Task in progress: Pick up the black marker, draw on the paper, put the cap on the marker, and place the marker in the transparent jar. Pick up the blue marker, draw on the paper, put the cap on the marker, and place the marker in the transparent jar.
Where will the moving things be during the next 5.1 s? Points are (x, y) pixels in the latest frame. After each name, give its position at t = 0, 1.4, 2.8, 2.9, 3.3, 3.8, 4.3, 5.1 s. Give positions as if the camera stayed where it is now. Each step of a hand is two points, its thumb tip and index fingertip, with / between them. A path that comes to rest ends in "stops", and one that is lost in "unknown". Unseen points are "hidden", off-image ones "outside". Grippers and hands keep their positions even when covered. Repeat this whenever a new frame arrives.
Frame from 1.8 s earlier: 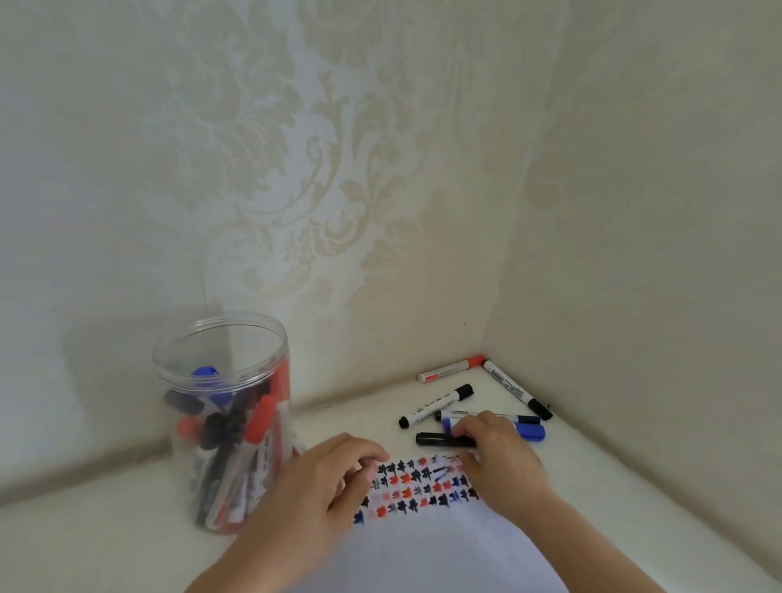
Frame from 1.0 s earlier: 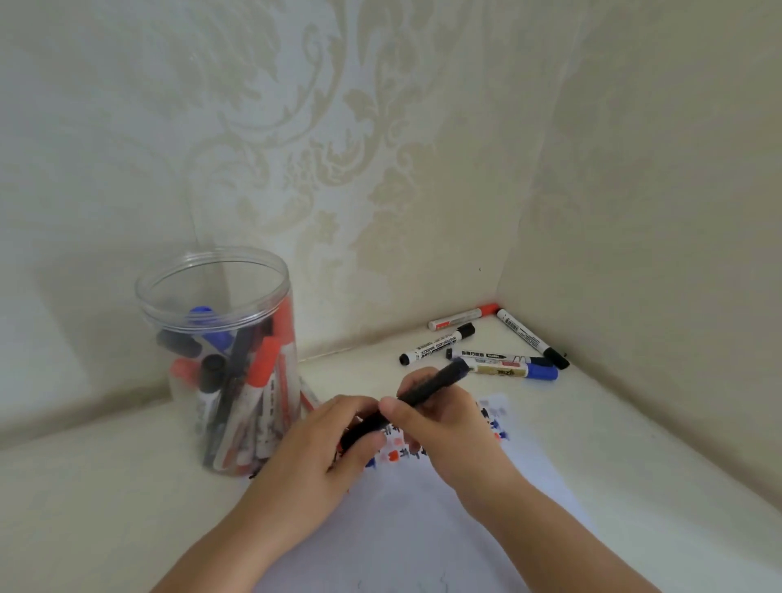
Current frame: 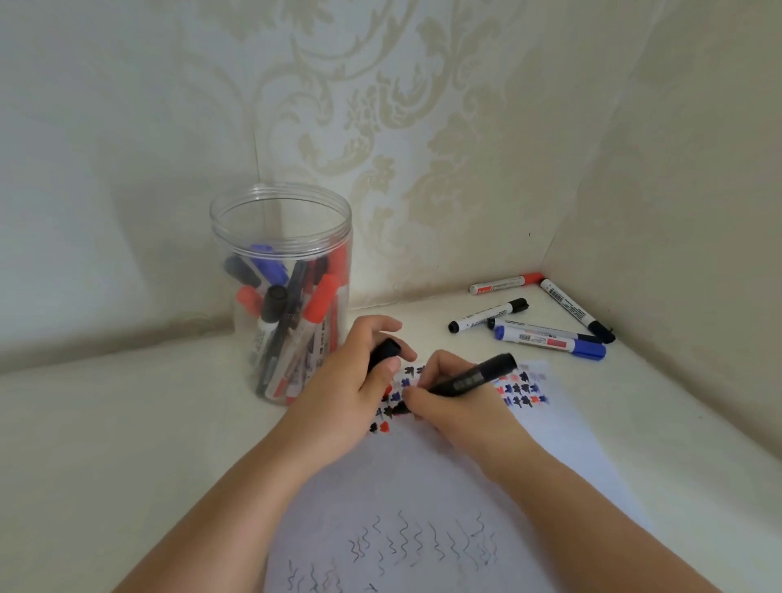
all-black marker: (458, 383) (460, 386) (494, 378) (492, 378) (276, 159) (293, 304) stops
blue marker with gold label: (549, 341) (549, 341) (549, 341) (549, 341) (549, 341) (549, 341) (549, 341) (542, 326)
left hand: (398, 354)/(410, 325) (401, 366)/(409, 343) (450, 393)/(445, 390) (454, 391)/(449, 387) (196, 109)/(185, 92) (288, 186)/(289, 224) (433, 288)/(447, 279) (505, 344)/(513, 334)
right hand: (402, 389)/(418, 395) (409, 392)/(427, 402) (443, 371)/(467, 401) (442, 361)/(465, 403) (476, 311)/(462, 347) (411, 280)/(403, 320) (431, 308)/(435, 335) (560, 340)/(552, 327)

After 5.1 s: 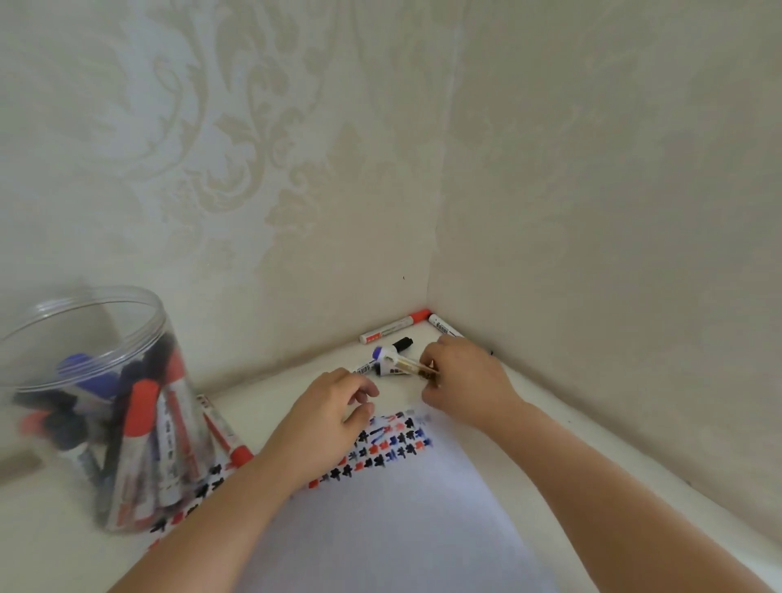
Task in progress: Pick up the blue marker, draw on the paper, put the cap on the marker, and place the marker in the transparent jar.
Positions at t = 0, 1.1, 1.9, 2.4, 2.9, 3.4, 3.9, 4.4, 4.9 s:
blue marker with gold label: (415, 366) (309, 447) (335, 442) (339, 442) (342, 440) (363, 417) (335, 437) (351, 442) (236, 363)
left hand: (375, 394)/(383, 382) (295, 475)/(298, 459) (247, 449)/(254, 410) (251, 453)/(257, 418) (258, 460)/(255, 417) (268, 471)/(270, 443) (275, 478)/(279, 463) (293, 495)/(290, 474) (148, 434)/(129, 407)
right hand: (432, 376)/(425, 365) (287, 446)/(298, 460) (281, 464)/(303, 470) (282, 470)/(306, 475) (285, 475)/(305, 478) (285, 427)/(316, 442) (312, 416)/(308, 477) (323, 435)/(331, 473) (369, 340)/(361, 372)

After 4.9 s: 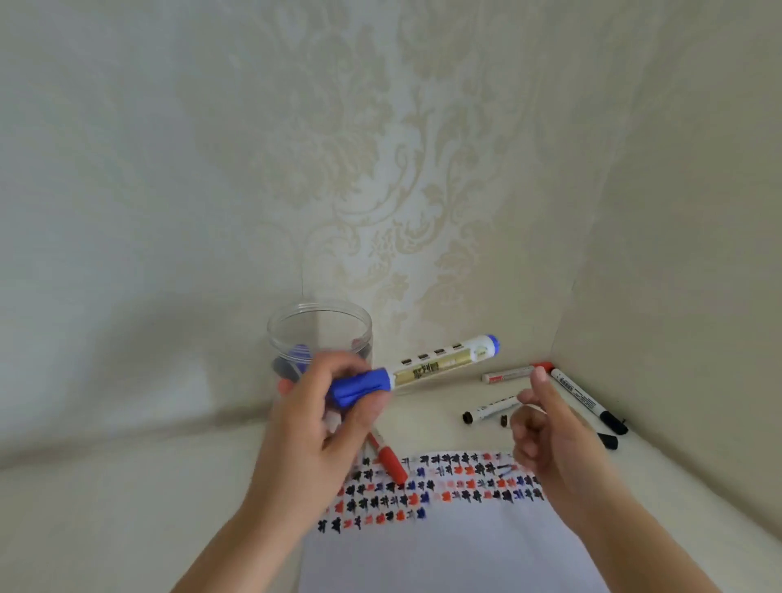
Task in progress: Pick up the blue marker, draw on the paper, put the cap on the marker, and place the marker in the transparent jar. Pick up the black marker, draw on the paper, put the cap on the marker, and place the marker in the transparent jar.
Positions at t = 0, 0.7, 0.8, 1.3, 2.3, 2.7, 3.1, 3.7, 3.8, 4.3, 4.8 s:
blue marker with gold label: (415, 369) (312, 375) (313, 409) stops
black-capped WHITEBOARD marker: (565, 432) (565, 432) (565, 432) (565, 432) (480, 430) (491, 438) (489, 443) (520, 437) (526, 437) (494, 453) (492, 452)
left hand: (399, 403)/(385, 382) (333, 288)/(324, 307) (336, 301)/(309, 340) (431, 406)/(444, 405) (463, 459)/(469, 449) (462, 460)/(451, 459) (466, 466)/(462, 451) (433, 426)/(432, 420) (413, 414)/(422, 408) (422, 431)/(420, 406) (427, 437)/(433, 419)
right hand: (529, 373)/(511, 400) (421, 378)/(415, 399) (420, 382)/(413, 404) (495, 408)/(485, 405) (435, 442)/(451, 447) (445, 416)/(463, 449) (448, 419)/(466, 458) (474, 418)/(478, 441) (471, 423)/(486, 449) (437, 467)/(460, 479) (436, 473)/(456, 485)

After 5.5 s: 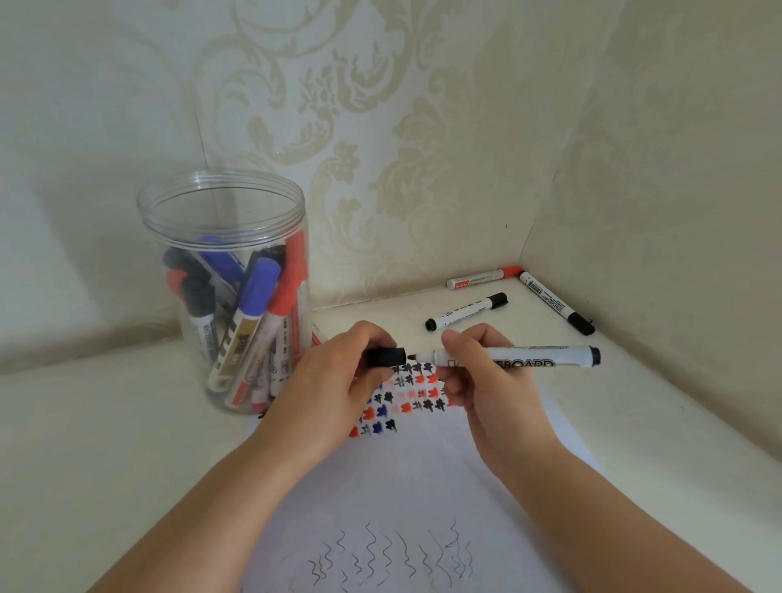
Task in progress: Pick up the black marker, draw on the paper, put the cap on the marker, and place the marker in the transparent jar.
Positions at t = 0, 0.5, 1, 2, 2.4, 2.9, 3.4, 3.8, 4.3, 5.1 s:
black-capped WHITEBOARD marker: (503, 358) (484, 356) (491, 353) (200, 85) (169, 233) (192, 282) (210, 323) stops
white marker with black cap: (467, 312) (467, 312) (467, 312) (467, 312) (467, 312) (467, 312) (462, 309) (470, 308) (454, 366) (467, 373)
left hand: (394, 362)/(400, 341) (422, 380)/(428, 360) (435, 381)/(429, 387) (101, 38)/outside (168, 125)/(156, 121) (258, 200)/(277, 217) (413, 342)/(432, 332) (452, 346)/(446, 297) (435, 396)/(432, 395) (373, 366)/(380, 318)
right hand: (442, 335)/(454, 361) (433, 339)/(441, 373) (434, 346)/(458, 385) (435, 323)/(431, 351) (382, 324)/(382, 343) (385, 328)/(385, 342) (489, 318)/(456, 290) (435, 307)/(457, 314) (417, 357)/(427, 384) (405, 382)/(432, 390)

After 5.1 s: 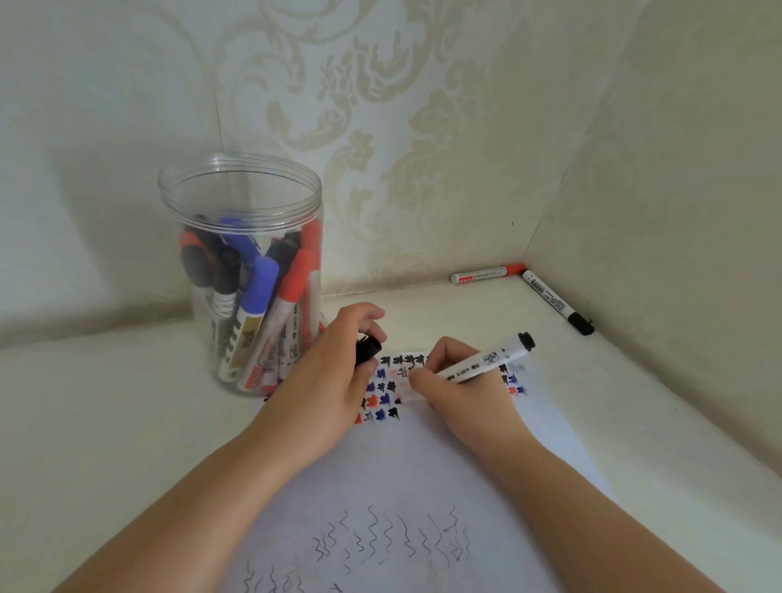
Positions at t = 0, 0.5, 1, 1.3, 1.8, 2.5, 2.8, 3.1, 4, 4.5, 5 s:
white marker with black cap: (470, 367) (472, 366) (469, 368) (495, 364) (469, 368) (469, 373) (409, 330) (168, 71) hidden hidden hidden
white marker with black cap: (557, 302) (557, 302) (557, 302) (557, 302) (557, 302) (557, 302) (557, 302) (557, 302) (557, 302) (557, 294) (567, 287)
white marker with red cap: (487, 273) (487, 273) (487, 273) (487, 273) (487, 273) (487, 273) (487, 273) (487, 273) (487, 273) (494, 266) (503, 268)
left hand: (378, 356)/(387, 309) (388, 362)/(397, 341) (391, 367)/(402, 345) (389, 370)/(393, 346) (413, 386)/(415, 366) (416, 389)/(416, 378) (403, 344)/(387, 318) (172, 60)/(144, 12) (339, 158)/(355, 169) (463, 289)/(466, 264) (467, 276)/(473, 272)
right hand: (408, 373)/(435, 382) (417, 377)/(441, 386) (415, 378)/(437, 387) (429, 350)/(457, 370) (413, 351)/(426, 373) (440, 355)/(467, 401) (480, 306)/(468, 335) (444, 304)/(436, 318) (417, 304)/(415, 314) (537, 309)/(542, 286) (565, 304)/(557, 279)

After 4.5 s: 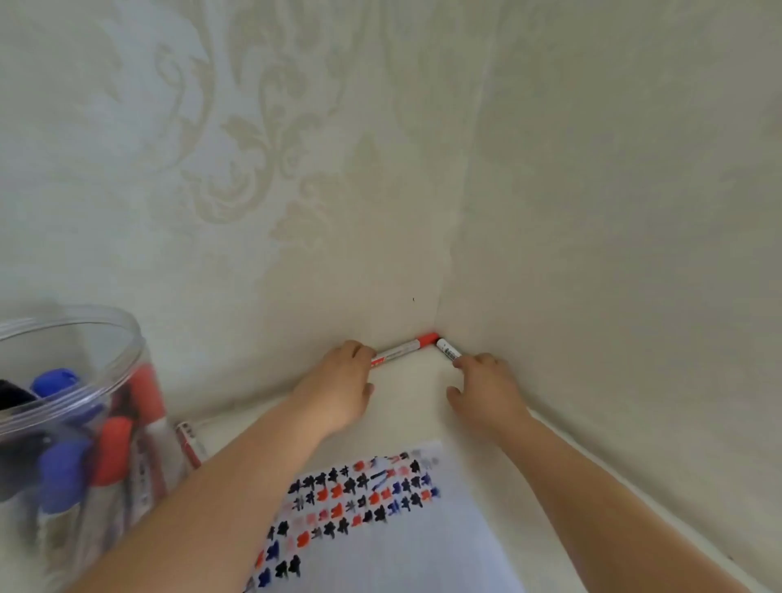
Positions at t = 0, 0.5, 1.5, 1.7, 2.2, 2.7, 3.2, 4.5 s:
white marker with black cap: (469, 364) (474, 359) (364, 497) (354, 497) (374, 492) (371, 495) (372, 496) (373, 515)
white marker with red cap: (400, 350) (409, 351) (350, 479) (318, 548) stops
left hand: (374, 377)/(376, 347) (377, 362)/(385, 354) (334, 512)/(345, 507) (326, 507)/(323, 517) (255, 471)/(274, 450) (296, 491)/(301, 458) (289, 489)/(308, 456) (308, 539)/(315, 517)
right hand: (454, 382)/(458, 354) (477, 375)/(468, 348) (314, 490)/(316, 502) (311, 485)/(311, 507) (319, 500)/(336, 514) (326, 494)/(354, 512) (326, 500)/(349, 518) (363, 472)/(373, 538)

